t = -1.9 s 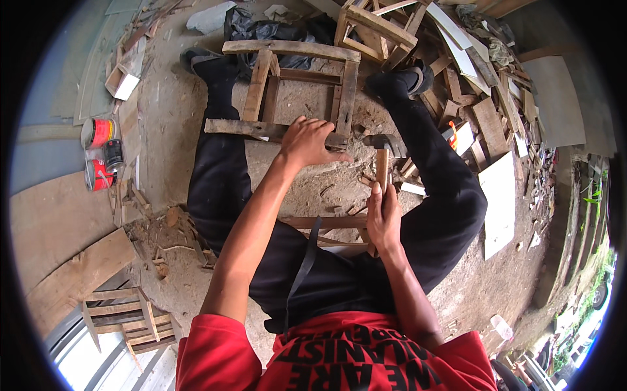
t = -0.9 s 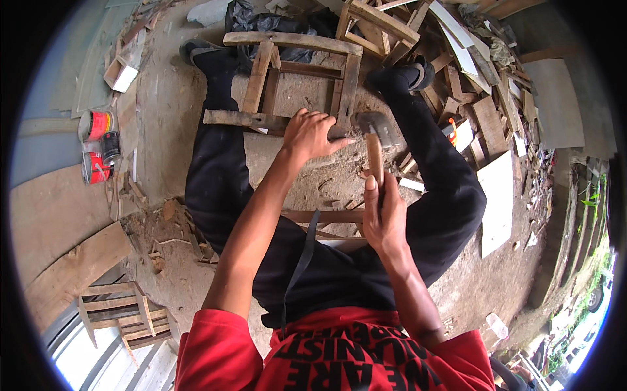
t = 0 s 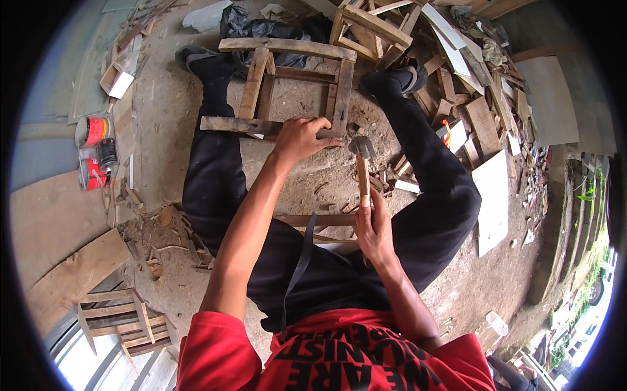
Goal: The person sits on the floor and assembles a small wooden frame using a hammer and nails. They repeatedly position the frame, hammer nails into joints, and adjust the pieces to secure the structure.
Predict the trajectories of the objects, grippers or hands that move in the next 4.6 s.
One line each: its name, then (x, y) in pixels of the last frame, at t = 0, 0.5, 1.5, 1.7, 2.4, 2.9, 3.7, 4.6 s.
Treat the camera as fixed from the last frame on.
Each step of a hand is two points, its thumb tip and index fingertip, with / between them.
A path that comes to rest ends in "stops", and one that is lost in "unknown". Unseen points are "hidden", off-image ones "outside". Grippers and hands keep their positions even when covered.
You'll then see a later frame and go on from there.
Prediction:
claw hammer with wooden handle: (363, 172) (374, 163) (378, 163) (363, 164) (359, 168) (374, 164) (376, 173) (343, 166)
left hand: (341, 146)/(326, 127) (339, 144)/(328, 128) (344, 147)/(322, 130) (344, 152)/(324, 134) (334, 151)/(319, 134) (333, 150)/(318, 134) (330, 147)/(315, 132) (326, 141)/(314, 125)
right hand: (364, 200)/(363, 190) (369, 194)/(359, 189) (374, 195)/(362, 197) (363, 188)/(359, 198) (360, 191)/(358, 202) (371, 190)/(362, 202) (369, 201)/(361, 211) (343, 192)/(346, 201)

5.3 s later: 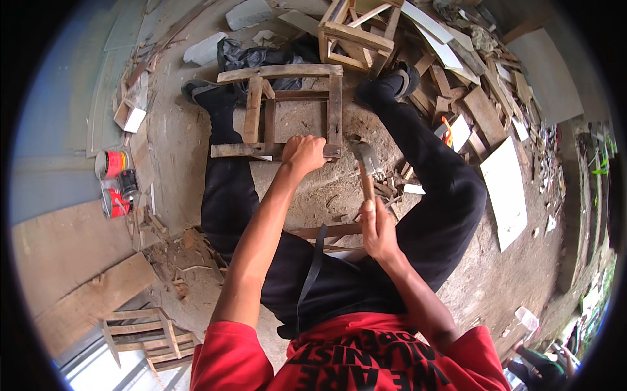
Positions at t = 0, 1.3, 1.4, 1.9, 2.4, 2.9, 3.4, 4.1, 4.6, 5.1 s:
claw hammer with wooden handle: (365, 178) (358, 181) (368, 194) (386, 168) (379, 194) (446, 182) (373, 189) (362, 200) (379, 168) (365, 205)
left hand: (320, 152)/(316, 150) (320, 150)/(320, 153) (327, 149)/(324, 151) (333, 157)/(323, 153) (335, 156)/(322, 150) (326, 155)/(319, 155) (319, 150)/(322, 150) stops
right hand: (367, 203)/(365, 213) (354, 210)/(359, 216) (360, 225)/(362, 224) (370, 211)/(368, 197) (370, 228)/(370, 235) (398, 231)/(383, 210) (367, 222)/(362, 231) (366, 232)/(361, 249) (377, 219)/(363, 225) (368, 234)/(364, 248)

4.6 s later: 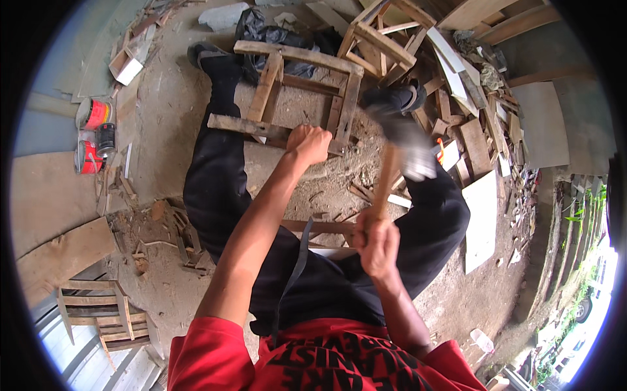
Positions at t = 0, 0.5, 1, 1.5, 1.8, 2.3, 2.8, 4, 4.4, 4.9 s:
claw hammer with wooden handle: (390, 171) (357, 205) (511, 197) (369, 194) (414, 147) (358, 199) (472, 157) (368, 195) (350, 174) (359, 178)
right hand: (382, 220)/(360, 225) (356, 235)/(347, 248) (461, 236)/(418, 203) (365, 229)/(357, 242) (404, 207)/(377, 220) (357, 232)/(346, 250) (445, 210)/(400, 211) (363, 227)/(353, 241) (354, 211)/(347, 224) (362, 219)/(348, 230)

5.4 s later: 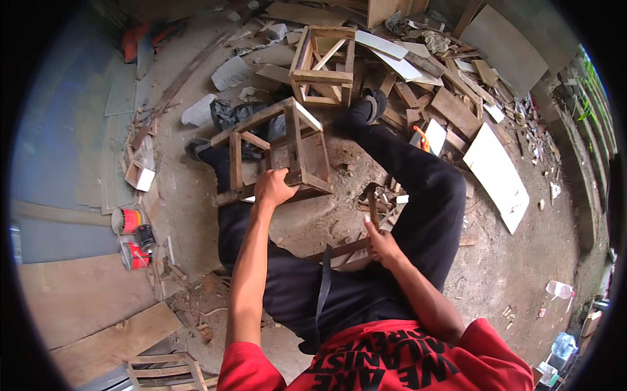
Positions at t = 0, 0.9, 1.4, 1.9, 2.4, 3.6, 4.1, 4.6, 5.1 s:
claw hammer with wooden handle: (373, 208) (367, 202) (356, 206) (360, 205) (355, 205) (351, 210) stops
small wooden stool frame with white-faced slats: (277, 153) (280, 146) (274, 140) stops
left hand: (298, 184)/(288, 177) (273, 191)/(270, 193) (275, 194)/(253, 170) (312, 174)/(305, 169) (310, 170)/(307, 167) (312, 168)/(303, 158) (272, 175)/(263, 165) (256, 193)/(251, 181) (316, 167)/(301, 150)
right hand: (365, 219)/(369, 239) (363, 218)/(368, 234) (355, 224)/(360, 240) (355, 225)/(361, 243) (350, 225)/(359, 239) (348, 228)/(357, 245) (351, 226)/(361, 238) stops

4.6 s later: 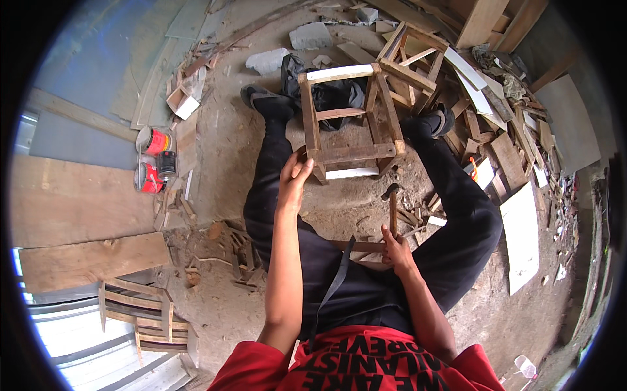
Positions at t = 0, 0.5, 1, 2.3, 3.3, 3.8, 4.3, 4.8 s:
claw hammer with wooden handle: (393, 210) (393, 211) (399, 209) (391, 202) (360, 183) (359, 178) stops
small wooden stool frame with white-faced slats: (350, 122) (354, 117) (337, 112) (359, 131) (351, 141) (347, 139) stops
black plastic bag: (323, 93) (323, 93) (323, 93) (323, 93) (323, 93) (301, 81) (304, 82) (312, 84)
left hand: (312, 159)/(307, 146) (386, 158)/(375, 135) (353, 128)/(334, 146) (314, 152)/(323, 162) (312, 161)/(302, 157) (320, 145)/(298, 129) (320, 147)/(297, 130) (327, 148)/(298, 128)
right hand: (384, 226)/(388, 240) (383, 227)/(387, 244) (388, 225)/(389, 241) (389, 227)/(389, 240) (365, 206)/(373, 198) (331, 94)/(332, 91) (320, 91)/(324, 89) (345, 107)/(345, 97)

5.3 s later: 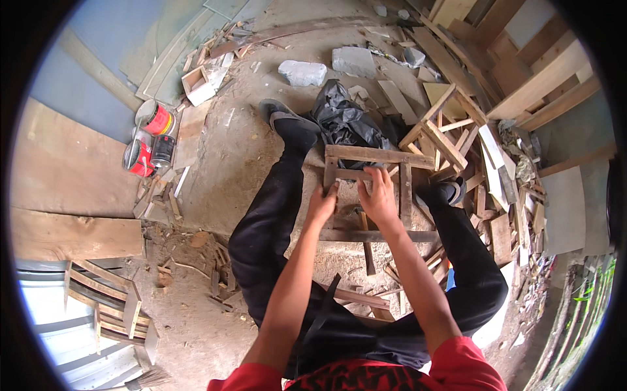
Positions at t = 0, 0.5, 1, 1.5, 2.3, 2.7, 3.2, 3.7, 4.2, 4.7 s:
claw hammer with wooden handle: (365, 230) (365, 230) (365, 230) (365, 230) (365, 230) (365, 230) (365, 230) (361, 217) (366, 209) (390, 262)
small wooden stool frame with white-faced slats: (374, 194) (365, 205) (385, 193) (374, 189) (379, 196) (374, 221) (365, 216) (372, 215) (369, 217) (407, 194)
left hand: (336, 183)/(332, 188) (329, 194)/(326, 197) (336, 202)/(330, 198) (335, 200)/(330, 193) (370, 203)/(371, 202) (335, 194)/(345, 199) (329, 187)/(335, 192) (335, 192)/(326, 188) (342, 186)/(329, 166) (363, 196)/(363, 165)
right hand: (361, 180)/(368, 168) (355, 171)/(358, 154) (374, 200)/(380, 173) (342, 203)/(351, 183) (385, 181)/(379, 153) (354, 187)/(352, 168) (347, 187)/(344, 169) (348, 220)/(366, 204) (366, 222)/(367, 211) (397, 289)/(403, 273)

